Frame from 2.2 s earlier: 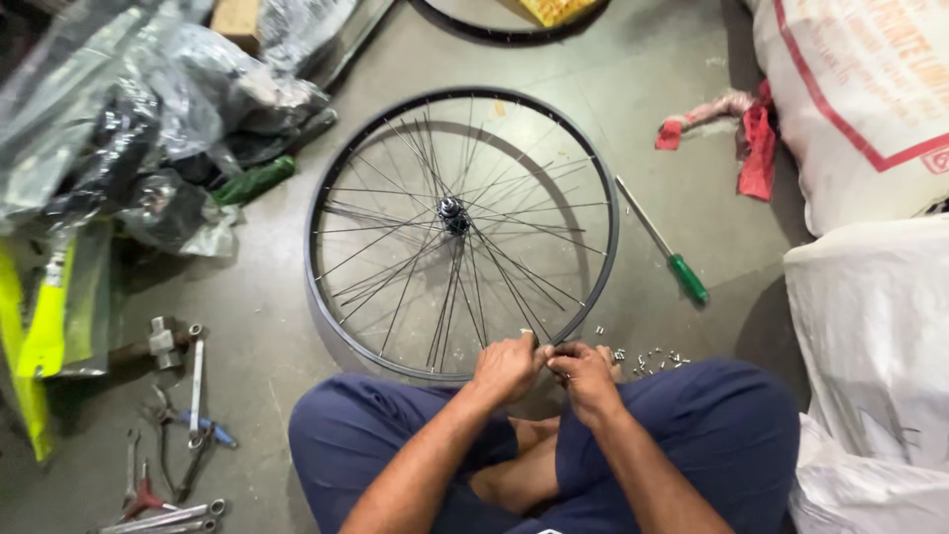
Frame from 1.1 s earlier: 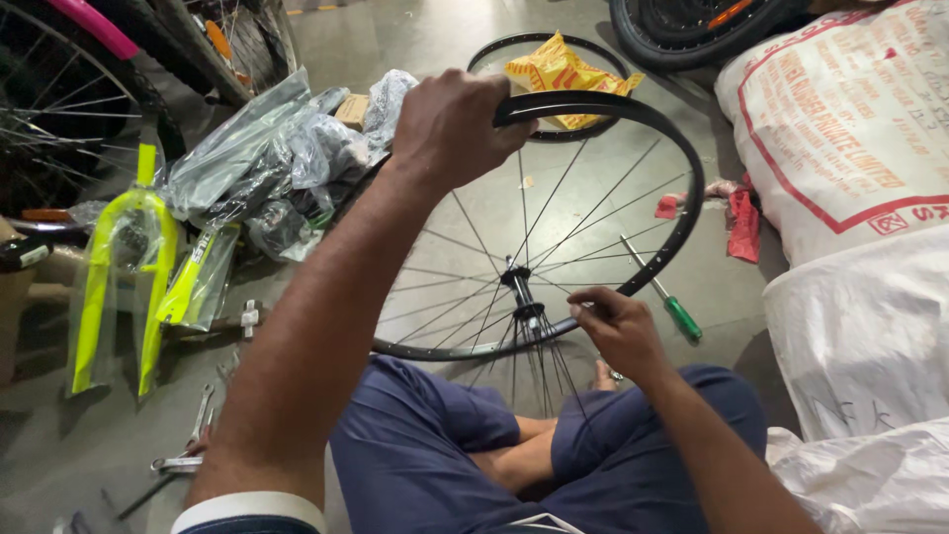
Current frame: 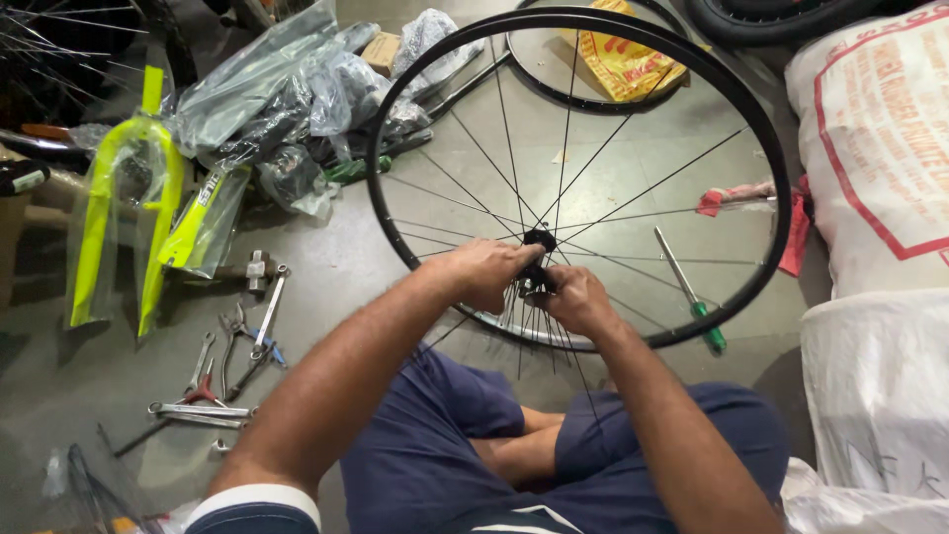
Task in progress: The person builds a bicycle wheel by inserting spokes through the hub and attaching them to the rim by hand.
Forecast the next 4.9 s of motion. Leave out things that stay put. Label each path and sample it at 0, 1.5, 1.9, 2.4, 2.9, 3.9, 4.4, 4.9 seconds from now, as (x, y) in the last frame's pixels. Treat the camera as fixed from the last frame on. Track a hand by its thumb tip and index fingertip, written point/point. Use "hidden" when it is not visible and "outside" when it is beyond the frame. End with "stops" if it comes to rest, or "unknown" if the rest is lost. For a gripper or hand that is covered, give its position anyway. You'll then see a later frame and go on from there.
black spoked bicycle wheel: (564, 200) (522, 174) (508, 163) (491, 219) (504, 229) stops
left hand: (489, 300)/(529, 249) (521, 249)/(526, 214) (510, 172)/(530, 162) (500, 196)/(507, 200) (510, 240)/(484, 217) (515, 251)/(500, 240) (505, 249)/(498, 236) (504, 247)/(498, 236)
right hand: (526, 298)/(537, 288) (537, 283)/(555, 287) (597, 282)/(617, 290) (550, 306)/(563, 317) (500, 318)/(515, 340) (528, 251)/(531, 267) (517, 258)/(516, 264) (510, 264)/(509, 268)

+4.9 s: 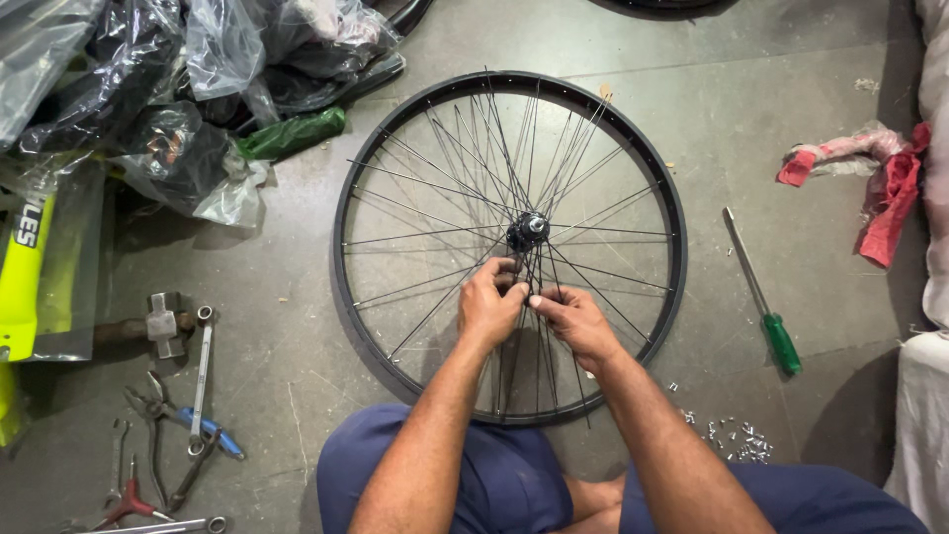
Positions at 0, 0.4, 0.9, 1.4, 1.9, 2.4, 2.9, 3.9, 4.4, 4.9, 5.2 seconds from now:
left hand: (524, 284)/(512, 262) (533, 289)/(520, 267) (528, 290)/(525, 269) (535, 292)/(522, 265) (524, 292)/(518, 262) (518, 292)/(521, 269) (523, 263)/(517, 268) (489, 226)/(478, 217) (519, 299)/(505, 279) (511, 302)/(508, 315) (528, 329)/(501, 309)
right hand: (532, 300)/(530, 301) (537, 305)/(532, 301) (540, 303)/(536, 307) (529, 315)/(529, 314) (546, 311)/(545, 306) (584, 300)/(588, 278) (556, 375)/(553, 403) (524, 388)/(528, 417) (532, 381)/(513, 384) (523, 391)/(518, 404) (525, 390)/(517, 410)

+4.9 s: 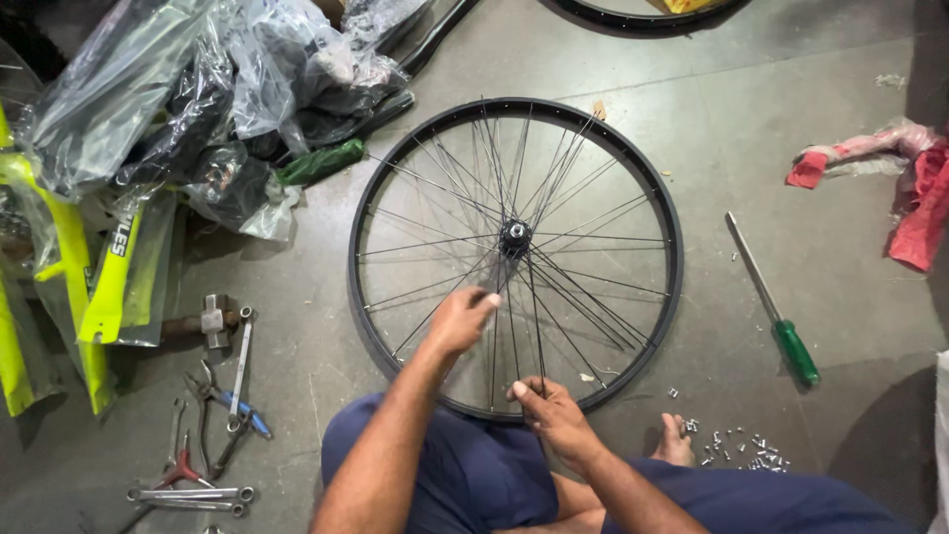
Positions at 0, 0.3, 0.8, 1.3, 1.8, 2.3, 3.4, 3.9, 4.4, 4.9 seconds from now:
black spoked bicycle wheel: (517, 257) (522, 254) (524, 237) (518, 240) (517, 241) (512, 239) (482, 229) (480, 228) (475, 225) (470, 230)
handful of silver spoke nipples: hidden hidden hidden hidden hidden hidden hidden (595, 411) (629, 376) (610, 378)
left hand: (508, 302)/(507, 315) (523, 328)/(500, 309) (536, 322)/(526, 307) (540, 329)/(528, 316) (541, 328)/(528, 314) (541, 328)/(525, 326) (569, 355)/(553, 351) (574, 351)/(556, 344) (568, 352)/(552, 344) (568, 318)/(559, 317)
right hand: (517, 387)/(512, 400) (519, 386)/(513, 406) (615, 376)/(636, 386) (634, 366)/(650, 369) (631, 365)/(647, 365) (623, 364)/(643, 368) (640, 311)/(644, 314) (593, 389)/(595, 382) (632, 355)/(624, 348) (611, 362)/(604, 351)

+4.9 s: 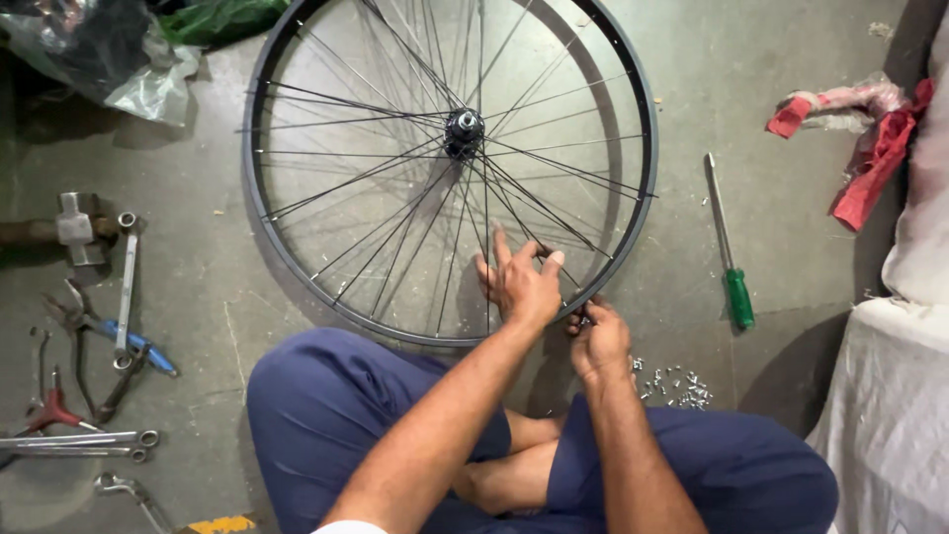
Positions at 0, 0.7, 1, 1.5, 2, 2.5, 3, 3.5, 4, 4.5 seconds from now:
black spoked bicycle wheel: (452, 145) (459, 145) (453, 148) (484, 151) (483, 148) (468, 140) stops
handful of silver spoke nipples: (584, 320) (584, 319) (581, 321) (595, 322) (596, 321) (592, 313) (600, 368) (594, 336) stops
left hand: (560, 260)/(549, 258) (564, 258)/(536, 247) (570, 255)/(541, 244) (490, 295)/(472, 283) (510, 284)/(492, 265) (540, 293)/(521, 284) (562, 289)/(540, 276) (565, 294)/(543, 283) stops
right hand: (587, 304)/(581, 293) (585, 304)/(579, 291) (585, 303)/(577, 292) (599, 304)/(592, 296) (599, 304)/(592, 294) (593, 295)/(587, 285) (600, 335)/(601, 334) (575, 325)/(580, 317) (567, 326)/(575, 317) (565, 326)/(571, 317)

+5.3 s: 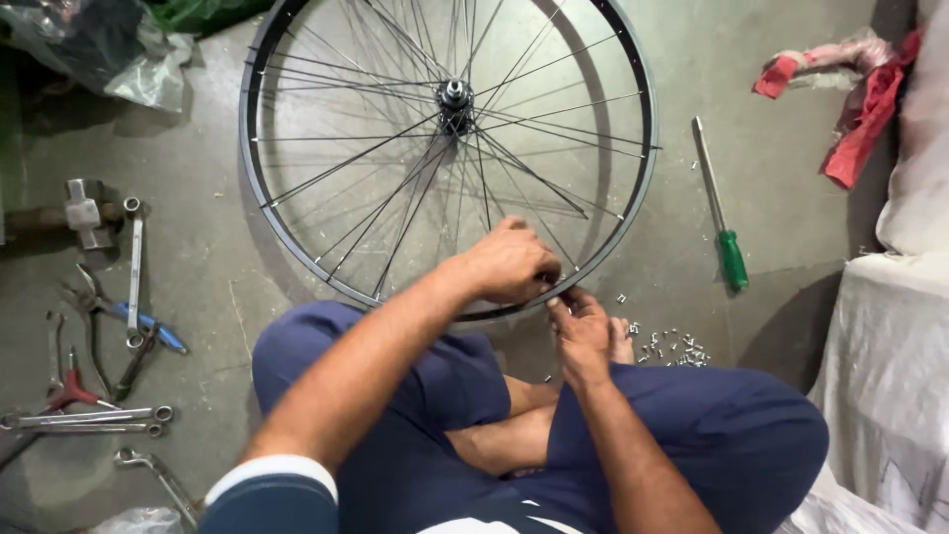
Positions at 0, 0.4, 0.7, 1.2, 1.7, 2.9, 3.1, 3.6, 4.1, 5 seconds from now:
black spoked bicycle wheel: (449, 119) (446, 118) (445, 118) (445, 115) (447, 115) (461, 108) (460, 116) (470, 118) (466, 103) (459, 103)
left hand: (542, 288)/(545, 282) (541, 286)/(539, 281) (543, 286)/(533, 280) (541, 282)/(533, 278) (540, 285)/(533, 278) (507, 255)/(488, 222) (489, 268)/(478, 256) (549, 274)/(538, 264) (559, 265)/(546, 255) (554, 276)/(544, 255)
right hand: (550, 298)/(554, 285) (547, 300)/(552, 285) (545, 301)/(552, 284) (549, 311)/(552, 280) (552, 302)/(550, 284) (563, 302)/(555, 281) (564, 298)/(556, 279) (586, 289)/(581, 298) (566, 299)/(572, 291) (558, 297)/(567, 292)

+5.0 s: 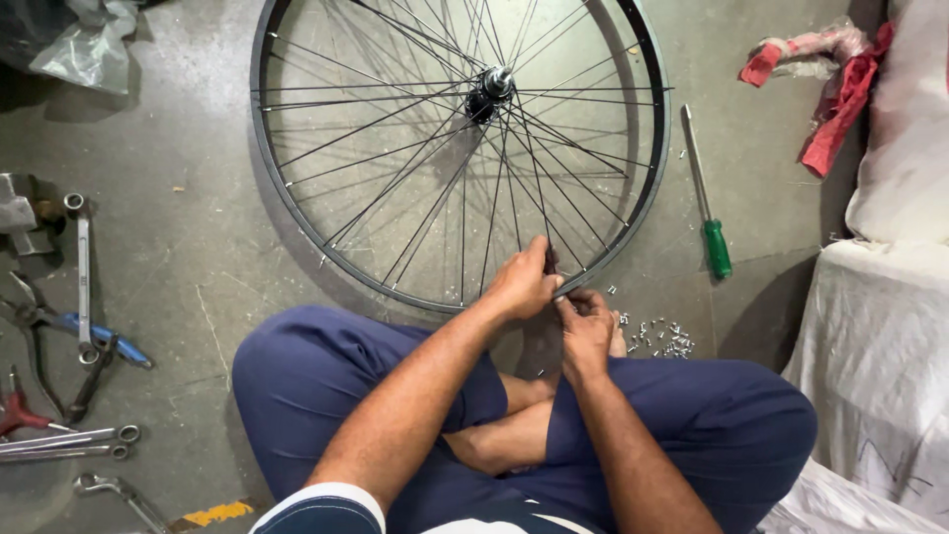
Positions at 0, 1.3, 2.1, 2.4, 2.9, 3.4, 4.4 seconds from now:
black spoked bicycle wheel: (463, 101) (461, 100) (459, 97) (457, 104) (457, 93) (499, 177) (510, 164)
left hand: (557, 278)/(547, 257) (556, 277)/(545, 251) (557, 277)/(540, 252) (557, 276)/(541, 253) (555, 262)/(540, 237) (582, 354)/(574, 334) (488, 369)/(453, 345)
right hand: (558, 298)/(565, 293) (549, 300)/(558, 287) (538, 356)/(546, 347) (545, 360)/(544, 354) (536, 355)/(553, 358) outside (775, 308)/(761, 320)

